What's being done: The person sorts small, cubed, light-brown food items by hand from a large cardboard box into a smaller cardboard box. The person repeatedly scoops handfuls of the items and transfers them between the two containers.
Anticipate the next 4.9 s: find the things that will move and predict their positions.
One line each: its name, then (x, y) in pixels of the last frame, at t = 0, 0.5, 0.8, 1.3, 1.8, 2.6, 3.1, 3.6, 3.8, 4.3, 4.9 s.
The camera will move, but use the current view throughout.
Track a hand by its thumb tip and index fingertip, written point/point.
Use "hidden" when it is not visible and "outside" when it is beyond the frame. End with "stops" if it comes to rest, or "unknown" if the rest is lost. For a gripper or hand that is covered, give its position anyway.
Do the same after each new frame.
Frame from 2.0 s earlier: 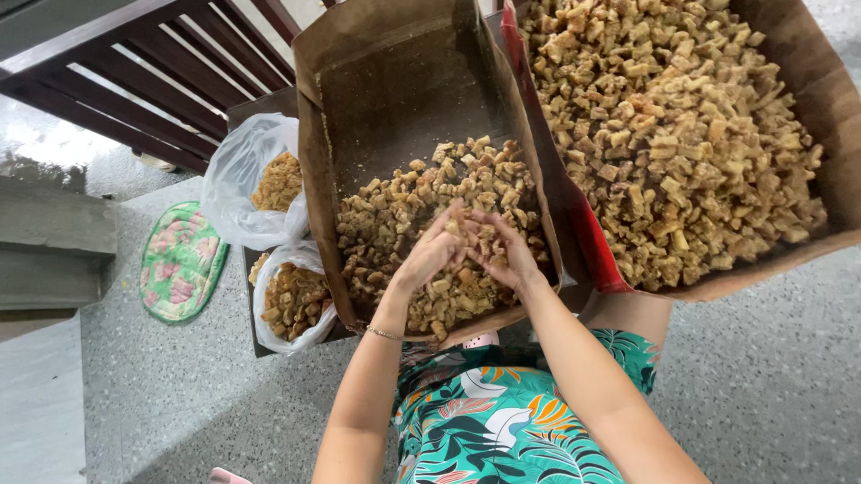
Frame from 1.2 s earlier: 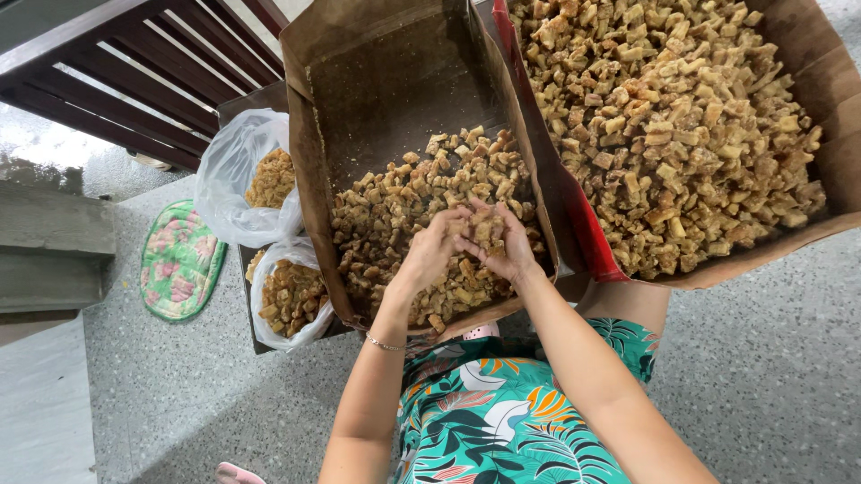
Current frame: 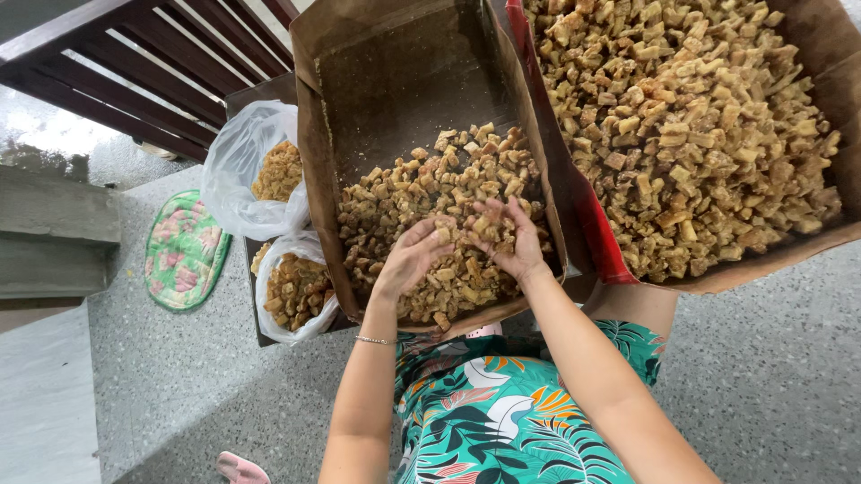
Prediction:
handful of light-brown food cubes: (495, 231) (473, 237) (474, 231) (490, 231) (489, 229) (492, 227) (495, 228) (652, 156) (769, 142) hidden hidden
left hand: (437, 233)/(449, 217) (459, 218)/(461, 209) (465, 227)/(463, 216) (471, 218)/(479, 207) (465, 210)/(477, 201) (463, 212)/(455, 193) (457, 226)/(460, 198) (468, 274)/(449, 232) (486, 243)/(462, 197) (480, 245)/(468, 227) (458, 234)/(455, 216)
right hand: (516, 197)/(487, 198) (473, 222)/(459, 217) (477, 224)/(468, 214) (512, 198)/(484, 202) (497, 208)/(486, 205) (510, 205)/(490, 199) (512, 201)/(486, 198) (702, 132)/(669, 125) (806, 106)/(805, 96) (568, 156)/(561, 157) (522, 195)/(509, 189)

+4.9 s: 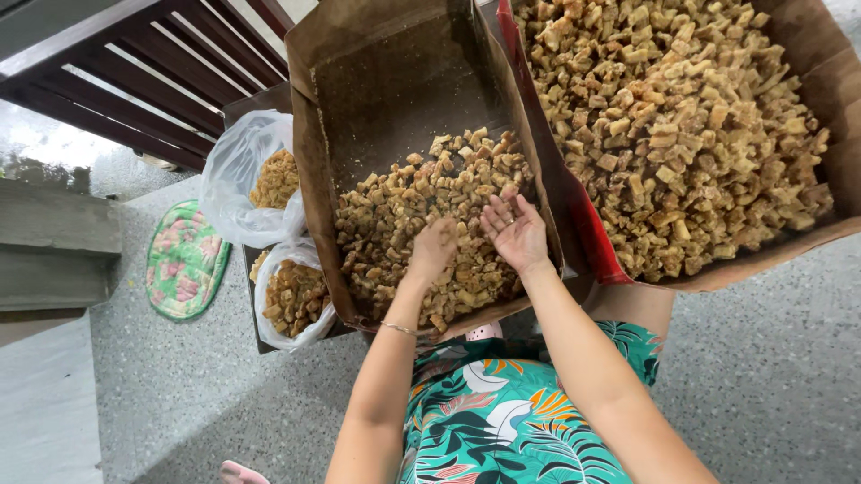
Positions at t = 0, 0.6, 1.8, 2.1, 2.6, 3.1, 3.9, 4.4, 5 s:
left hand: (458, 236)/(455, 218) (470, 234)/(471, 194) (442, 219)/(433, 200) (458, 244)/(450, 228) (473, 238)/(480, 218) (472, 240)/(497, 199) (480, 216)/(481, 195) (448, 263)/(437, 236) (458, 264)/(455, 240)
right hand: (521, 197)/(508, 191) (523, 194)/(480, 192) (516, 198)/(499, 199) (521, 198)/(502, 198) (511, 198)/(475, 202) (519, 194)/(476, 200) (509, 197)/(472, 209) (524, 195)/(488, 191) (532, 200)/(501, 193)

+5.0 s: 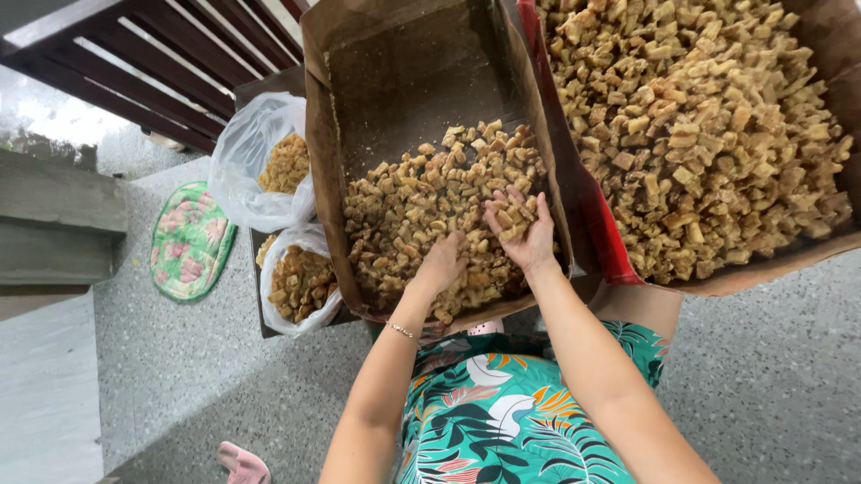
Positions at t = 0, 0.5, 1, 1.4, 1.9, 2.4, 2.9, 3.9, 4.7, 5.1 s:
left hand: (465, 257)/(463, 233) (483, 242)/(495, 202) (502, 206)/(514, 177) (469, 177)/(472, 160) (435, 238)/(435, 226) (435, 252)/(426, 234) (466, 228)/(472, 215) (466, 260)/(454, 233) (464, 264)/(453, 238) (464, 266)/(452, 240)
right hand: (542, 194)/(511, 187) (536, 193)/(496, 187) (528, 189)/(493, 192) (526, 191)/(493, 189) (526, 194)/(510, 194) (529, 193)/(510, 189) (522, 197)/(497, 189) (657, 152)/(730, 108) (657, 51)/outside (585, 95)/(595, 60)

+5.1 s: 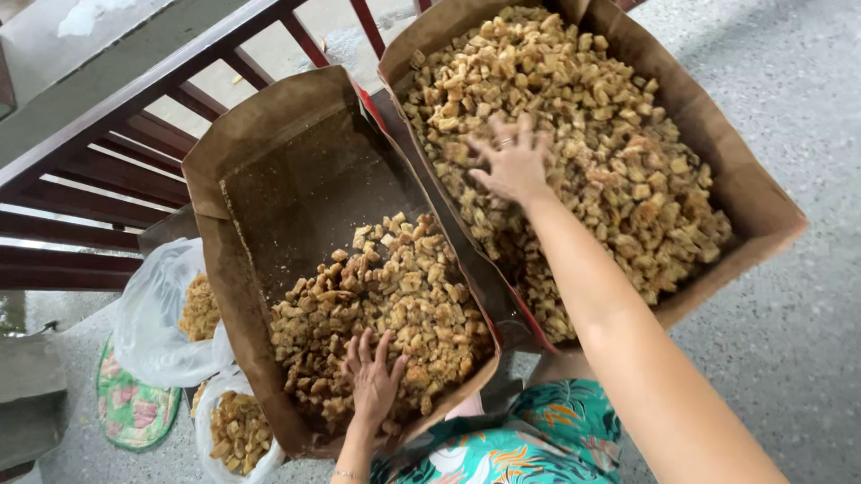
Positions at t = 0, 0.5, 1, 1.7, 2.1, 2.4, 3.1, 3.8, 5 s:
left hand: (405, 358)/(387, 334) (403, 353)/(386, 330) (401, 351)/(385, 328) (421, 291)/(407, 271) (446, 289)/(420, 254) (453, 322)/(444, 283) (403, 327)/(398, 304) (390, 309)/(397, 294) (376, 307)/(382, 300)
right hand: (469, 176)/(469, 142) (521, 232)/(530, 209) (616, 194)/(642, 168) (619, 208)/(654, 177) (618, 235)/(629, 208) (459, 273)/(454, 255) (429, 290)/(412, 288) (431, 293)/(420, 281) (425, 299)/(414, 290)

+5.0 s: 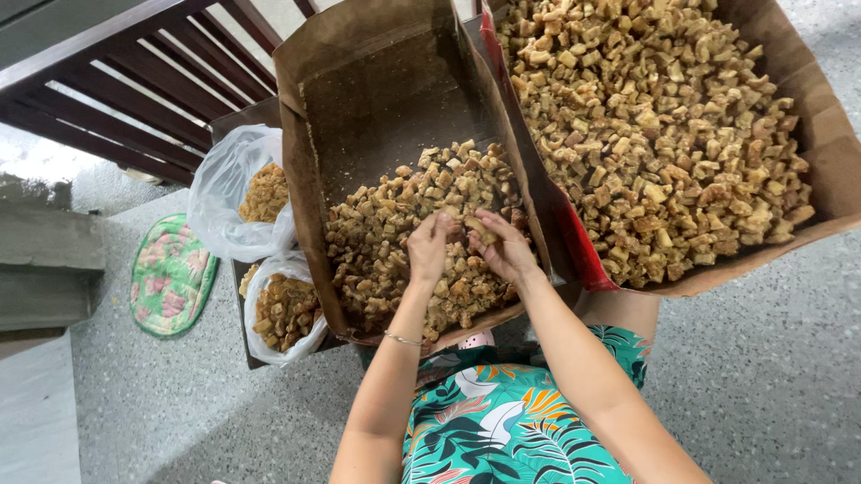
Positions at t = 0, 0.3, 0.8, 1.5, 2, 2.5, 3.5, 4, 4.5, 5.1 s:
handful of light-brown food cubes: (479, 229) (485, 228) (489, 229) (490, 227) (511, 226) (483, 235) (475, 235) (479, 233) (473, 235) (497, 237)
left hand: (445, 215)/(449, 214) (305, 253)/(308, 252) (282, 249)/(277, 235) (462, 229)/(467, 194) (483, 268)/(480, 244) (461, 232)/(470, 225) (466, 237)/(460, 221) (464, 229)/(455, 225) (457, 219)/(459, 215) (487, 222)/(490, 215)
right hand: (488, 221)/(478, 212) (493, 225)/(478, 209) (504, 208)/(490, 208) (522, 203)/(486, 200) (530, 201)/(514, 200) (509, 207)/(485, 209) (487, 217)/(473, 217) (485, 218)/(475, 218) (481, 220)/(473, 221) (519, 205)/(483, 209)

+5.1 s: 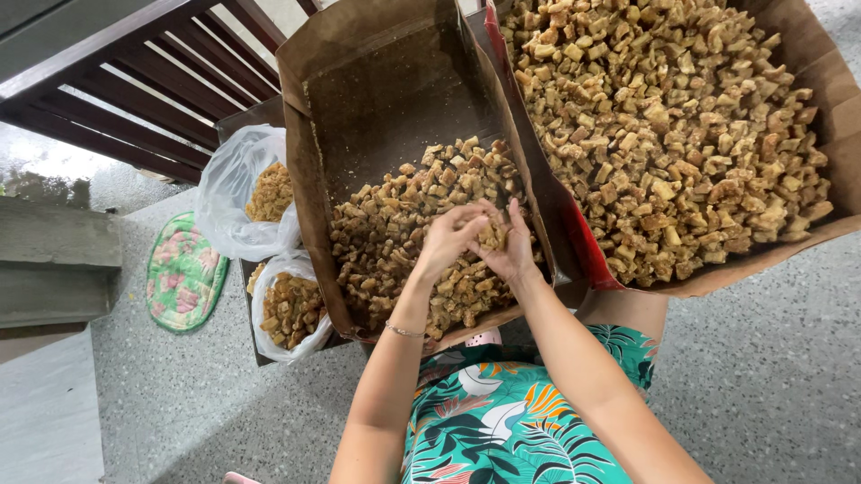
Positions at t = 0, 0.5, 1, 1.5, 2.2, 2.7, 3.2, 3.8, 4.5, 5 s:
left hand: (481, 219)/(485, 211) (459, 236)/(464, 192) (418, 217)/(426, 179) (438, 231)/(438, 221) (471, 225)/(471, 212) (464, 209)/(459, 205) (436, 208)/(441, 197) (444, 254)/(440, 245) (443, 243)/(447, 232) (472, 226)/(475, 204)
right hand: (515, 200)/(479, 205) (512, 200)/(481, 195) (515, 198)/(499, 195) (523, 197)/(501, 195) (489, 209)/(473, 210) (489, 209)/(473, 207) (514, 197)/(495, 188) (524, 196)/(500, 191) (521, 197)/(499, 192) (518, 197)/(483, 192)

